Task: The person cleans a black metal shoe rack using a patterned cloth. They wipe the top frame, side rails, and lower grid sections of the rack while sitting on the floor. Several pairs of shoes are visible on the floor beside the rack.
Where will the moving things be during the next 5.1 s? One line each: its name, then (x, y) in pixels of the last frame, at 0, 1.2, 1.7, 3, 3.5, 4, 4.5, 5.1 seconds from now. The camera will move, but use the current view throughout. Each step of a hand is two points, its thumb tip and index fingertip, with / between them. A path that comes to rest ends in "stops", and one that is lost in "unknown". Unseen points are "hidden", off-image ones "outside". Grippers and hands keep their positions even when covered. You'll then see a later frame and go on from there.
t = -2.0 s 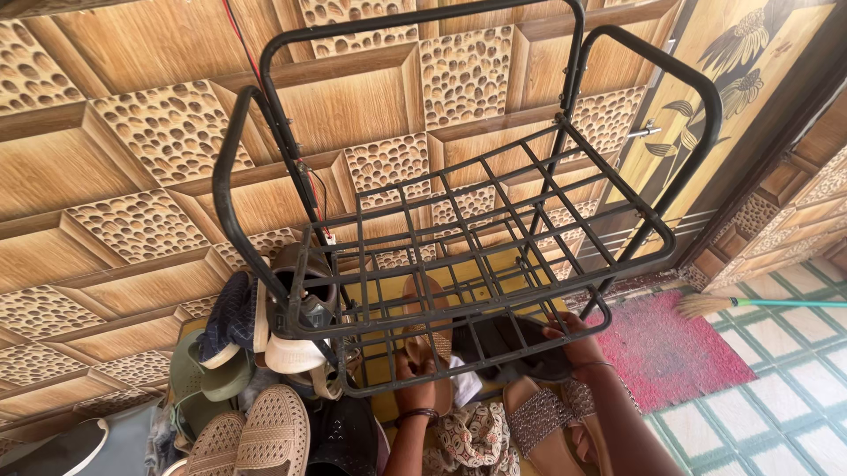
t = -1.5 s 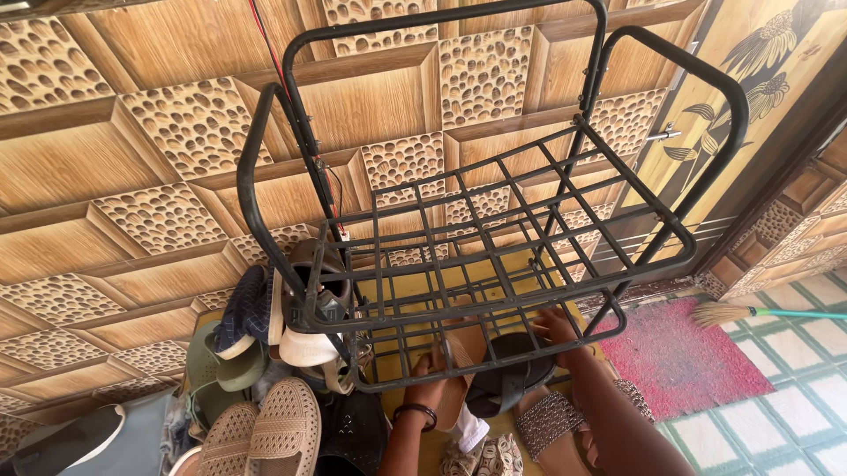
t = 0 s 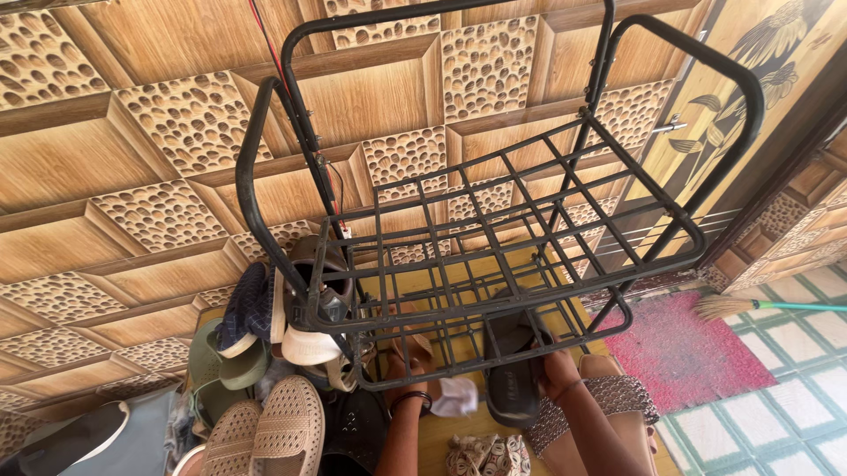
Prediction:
patterned beige cloth: (487, 457) (487, 457) (487, 457) outside outside outside outside (461, 475)
brown leather sandal: (410, 346) (468, 368) (556, 438) stops
black flip-flop: (511, 364) (536, 381) (639, 441) (651, 459) (639, 465) stops
left hand: (417, 358)/(400, 355) (476, 391)/(478, 389) (570, 458)/(557, 446) (547, 470)/(530, 423) outside/(485, 438) (454, 447)/(450, 393) outside/(461, 425) (450, 451)/(456, 408)
right hand: (532, 345)/(528, 339) (556, 376)/(548, 377) (654, 438)/(643, 419) (611, 457)/(622, 427) outside/(499, 439) (485, 448)/(481, 398) outside/(480, 417) (485, 460)/(498, 401)

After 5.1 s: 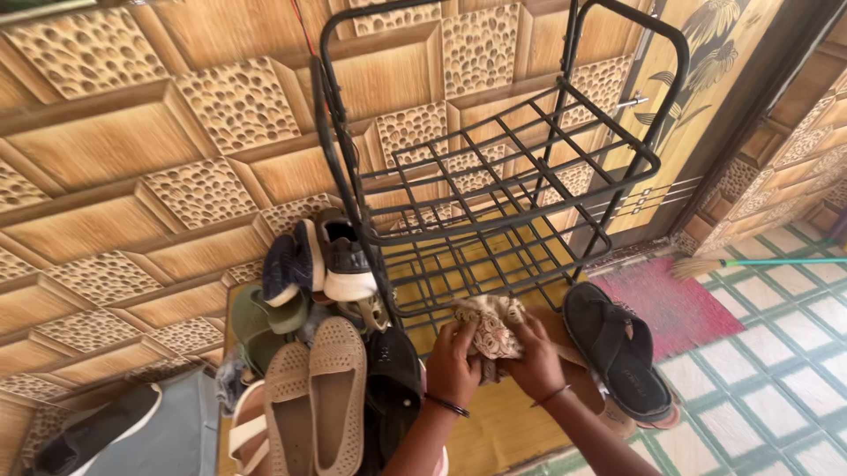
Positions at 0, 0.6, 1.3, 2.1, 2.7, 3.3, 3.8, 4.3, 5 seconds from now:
patterned beige cloth: (490, 328) (462, 278) (471, 258) (521, 205) (395, 193) (355, 181) (319, 101) (321, 78) (325, 55)
left hand: (471, 353)/(474, 316) (436, 294)/(438, 269) (448, 283)/(439, 268) (477, 229)/(459, 207) (357, 212)/(334, 187) (330, 217)/(348, 197) (365, 217)/(342, 188) (370, 221)/(352, 188) (370, 213)/(341, 176)
right hand: (499, 359)/(506, 311) (468, 299)/(474, 253) (461, 290)/(461, 261) (498, 261)/(498, 234) (422, 233)/(408, 183) (382, 244)/(369, 161) (361, 151)/(324, 104) (360, 126)/(327, 89) (352, 74)/(319, 45)

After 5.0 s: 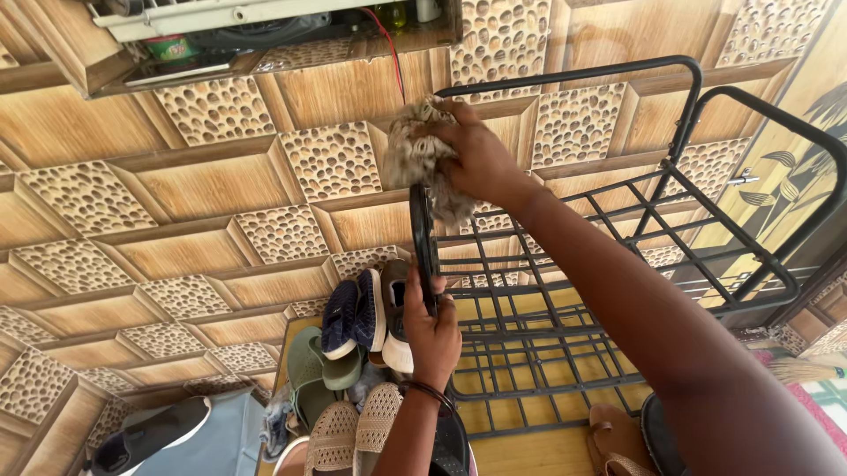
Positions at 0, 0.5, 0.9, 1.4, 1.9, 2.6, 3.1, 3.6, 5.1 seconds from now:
patterned beige cloth: (426, 156) (419, 139) (455, 137) (443, 136) (423, 145) (423, 155) (467, 144) (580, 41) (432, 140)
left hand: (443, 299)/(418, 258) (447, 300)/(418, 257) (432, 210)/(389, 166) (425, 175)/(413, 149) (436, 191)/(429, 153) (432, 183)/(406, 155) (429, 180)/(405, 150) (427, 181)/(407, 153) (427, 190)/(421, 154)
right hand: (445, 161)/(417, 133) (445, 155)/(427, 122) (478, 147)/(466, 105) (465, 143)/(454, 104) (438, 193)/(427, 159) (442, 201)/(429, 179) (481, 171)/(479, 157) (563, 85)/(605, 47) (462, 161)/(432, 129)

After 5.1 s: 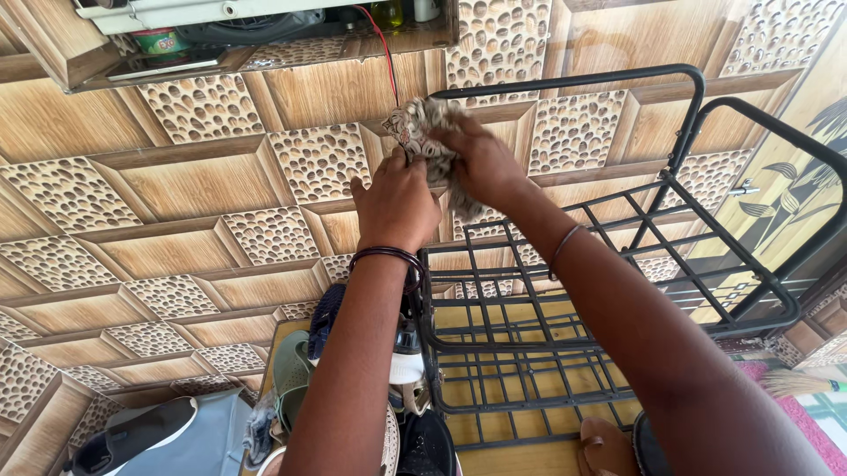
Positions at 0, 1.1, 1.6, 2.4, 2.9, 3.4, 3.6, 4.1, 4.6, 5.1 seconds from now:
patterned beige cloth: (429, 143) (421, 98) (594, 62) (522, 79) (560, 63) (610, 67) (598, 71) (622, 98) (660, 110) (654, 156)
left hand: (421, 196)/(416, 158) (430, 199)/(414, 170) (428, 198)/(416, 173) (462, 186)/(427, 165) (555, 111)/(564, 49) (533, 93)/(524, 57) (568, 108)/(559, 28) (601, 107)/(651, 78) (659, 120)/(675, 96) (638, 190)/(644, 162)
right hand: (459, 166)/(429, 132) (446, 124)/(418, 92) (633, 90)/(631, 61) (546, 114)/(549, 62) (584, 65)/(575, 59) (645, 54)/(652, 21) (588, 83)/(567, 78) (661, 92)/(662, 84) (684, 120)/(684, 102) (672, 174)/(671, 163)

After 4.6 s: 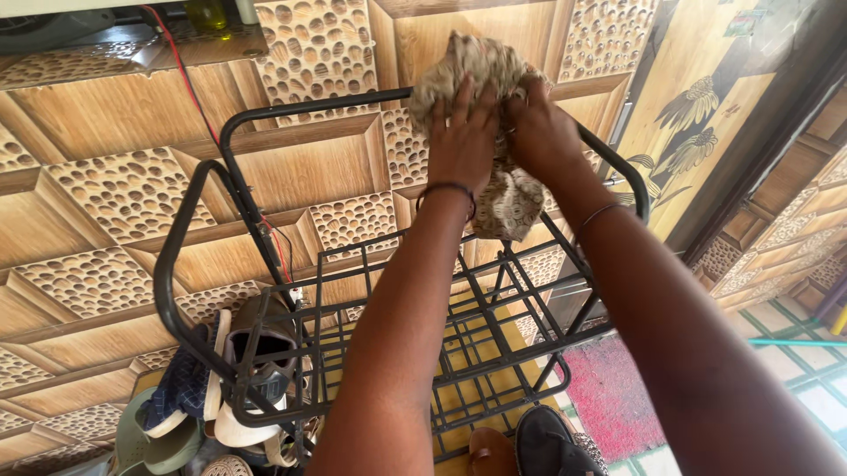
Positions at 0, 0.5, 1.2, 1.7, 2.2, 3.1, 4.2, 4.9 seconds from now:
patterned beige cloth: (487, 119) (495, 165) (534, 157) (506, 161) (510, 163) (562, 79) (551, 165) (558, 118)
left hand: (486, 130)/(500, 105) (483, 201)/(489, 170) (504, 228)/(492, 220) (512, 194)/(461, 135) (474, 162)/(496, 163) (472, 154)/(442, 126) (528, 185)/(503, 141) (520, 120)/(513, 124)
right hand: (510, 130)/(507, 111) (514, 182)/(512, 171) (494, 209)/(493, 153) (516, 144)/(514, 117) (515, 186)/(529, 146) (553, 123)/(550, 124) (581, 138)/(568, 126) (579, 91)/(596, 82)

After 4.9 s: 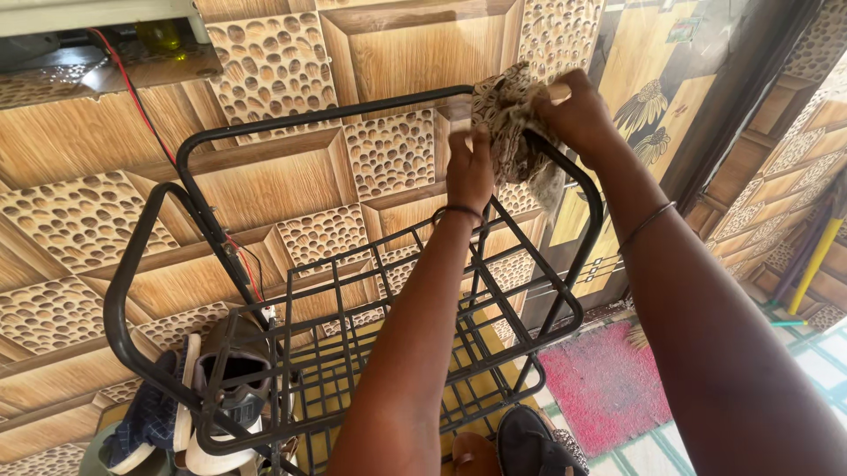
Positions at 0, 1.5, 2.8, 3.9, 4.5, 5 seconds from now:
patterned beige cloth: (516, 130) (566, 171) (597, 249) (518, 287) (484, 272) (463, 270)
left hand: (480, 132)/(475, 137) (604, 204)/(553, 196) (548, 280)/(527, 242) (503, 277)/(510, 263) (477, 306)/(474, 260) (432, 289)/(431, 253)
right hand: (533, 103)/(549, 94) (549, 160)/(560, 146) (582, 302)/(585, 307) (531, 317)/(529, 296) (505, 309)/(501, 285) (485, 290)/(485, 259)

